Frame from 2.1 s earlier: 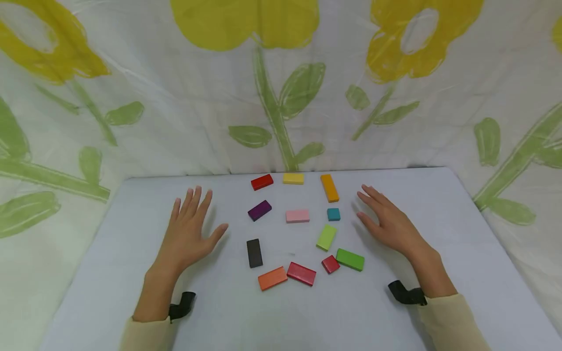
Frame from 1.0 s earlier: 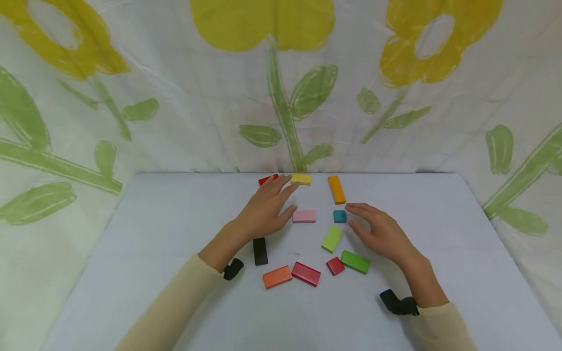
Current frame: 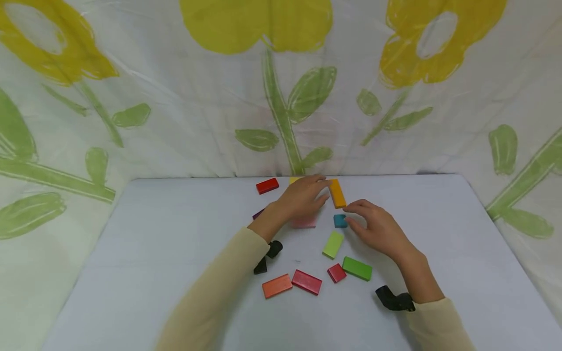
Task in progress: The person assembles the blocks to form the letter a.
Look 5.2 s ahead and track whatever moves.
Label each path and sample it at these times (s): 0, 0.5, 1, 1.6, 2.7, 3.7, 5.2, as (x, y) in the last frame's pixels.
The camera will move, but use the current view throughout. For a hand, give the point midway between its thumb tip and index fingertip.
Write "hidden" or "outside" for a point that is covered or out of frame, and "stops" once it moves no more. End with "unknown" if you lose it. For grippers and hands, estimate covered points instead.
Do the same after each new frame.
left hand: (327, 192) (334, 195) (330, 203) (332, 205) stops
right hand: (341, 217) (340, 220) (336, 224) (339, 230) (339, 230) (336, 225) (336, 223)

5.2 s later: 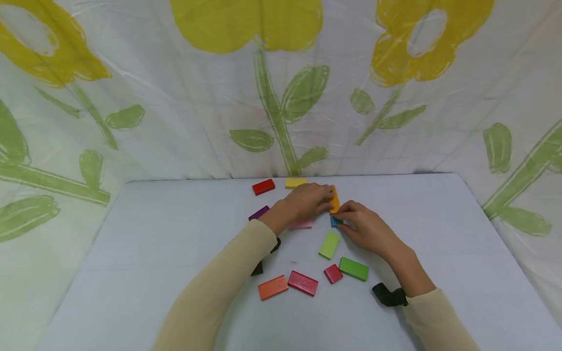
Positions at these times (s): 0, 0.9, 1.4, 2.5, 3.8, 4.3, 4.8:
left hand: (330, 205) (330, 204) (330, 200) (329, 201) (297, 192) stops

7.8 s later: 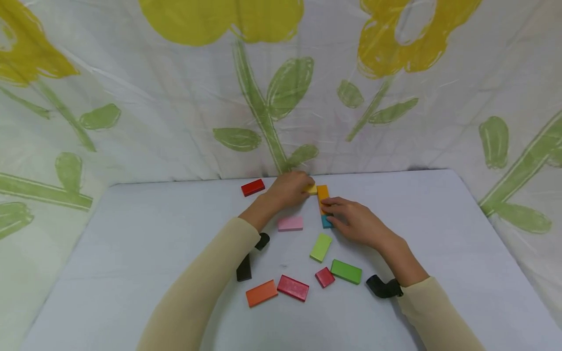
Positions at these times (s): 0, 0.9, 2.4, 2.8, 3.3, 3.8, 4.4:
dark red rectangular block: (253, 187) (253, 187) (257, 186) (262, 189) (273, 190) (282, 191) (286, 192)
left hand: (307, 193) (311, 191) (255, 189) (261, 190) (273, 193) (282, 193) (285, 194)

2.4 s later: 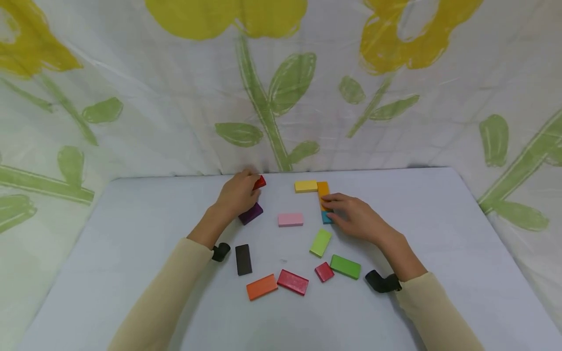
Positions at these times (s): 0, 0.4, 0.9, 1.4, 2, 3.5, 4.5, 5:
dark red rectangular block: (258, 182) (263, 185) (273, 186) (282, 187) stops
left hand: (256, 185) (261, 186) (273, 189) (282, 190) (286, 190) (279, 187) (272, 204) (285, 222)

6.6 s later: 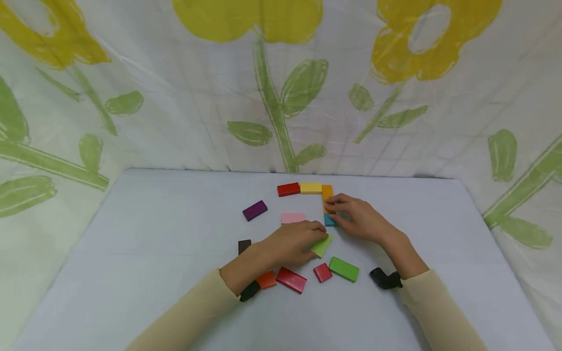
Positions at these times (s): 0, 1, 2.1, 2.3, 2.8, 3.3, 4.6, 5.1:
light lime green block: (322, 245) (326, 243) (331, 241) (332, 241) (334, 239) stops
left hand: (319, 247) (322, 245) (326, 248) (326, 249) (329, 248) (329, 246) (320, 237) (298, 224)

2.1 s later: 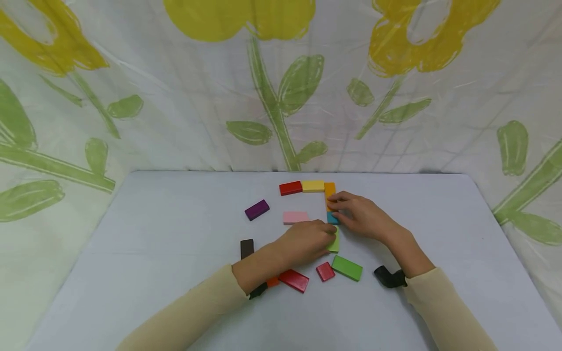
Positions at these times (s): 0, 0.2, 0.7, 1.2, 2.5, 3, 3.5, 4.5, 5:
light pink block: (295, 217) (295, 217) (295, 217) (295, 217) (295, 217) (295, 217) (295, 217) (299, 217) (307, 216)
left hand: (328, 247) (329, 247) (331, 246) (331, 245) (322, 236) (300, 223) (294, 223) (299, 220) (307, 218)

